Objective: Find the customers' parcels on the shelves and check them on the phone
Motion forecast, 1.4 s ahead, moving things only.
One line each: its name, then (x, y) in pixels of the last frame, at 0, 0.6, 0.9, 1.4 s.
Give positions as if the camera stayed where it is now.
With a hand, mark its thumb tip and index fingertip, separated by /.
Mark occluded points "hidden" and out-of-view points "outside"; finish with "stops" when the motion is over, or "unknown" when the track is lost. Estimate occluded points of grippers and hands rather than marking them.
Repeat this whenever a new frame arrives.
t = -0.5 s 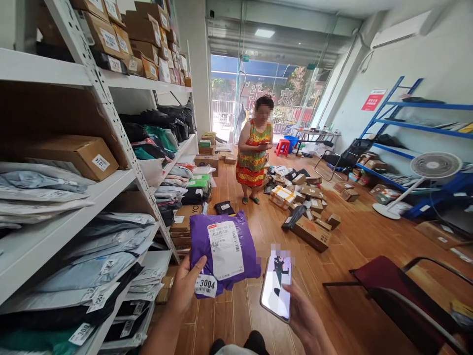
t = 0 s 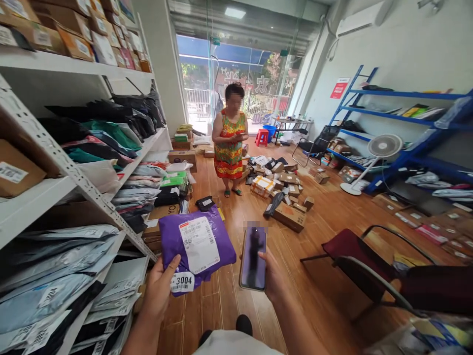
smartphone with purple wallpaper and red app: (253, 256) (253, 247) (249, 241) (240, 244)
left hand: (182, 253)/(178, 245) (191, 247)/(185, 241) stops
right hand: (258, 251)/(253, 244) (252, 255)/(255, 238) (260, 230)/(245, 232) (249, 237)/(244, 232)

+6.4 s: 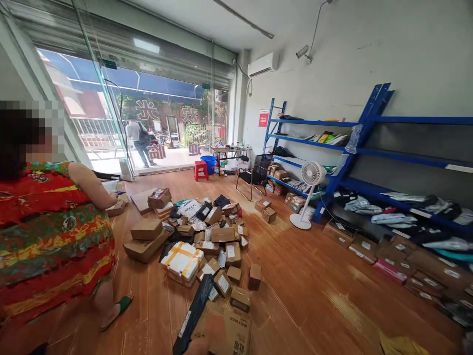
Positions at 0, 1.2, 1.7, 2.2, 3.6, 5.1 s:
smartphone with purple wallpaper and red app: hidden hidden hidden (246, 160) (236, 154) (232, 151)

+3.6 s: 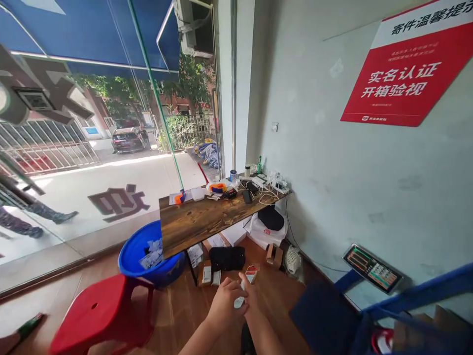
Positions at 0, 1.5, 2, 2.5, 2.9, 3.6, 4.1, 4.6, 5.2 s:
smartphone with purple wallpaper and red app: (246, 285) (230, 210) stops
black smartphone with wrist strap: (252, 187) (251, 164) (259, 165) (235, 223) (207, 319) (272, 350) outside outside (300, 304)
right hand: (240, 271)/(242, 278) (250, 181)/(255, 178) (256, 179)/(262, 178) (239, 254)/(242, 248) (238, 351)/(232, 314) outside/(264, 330) outside outside (275, 304)/(275, 307)

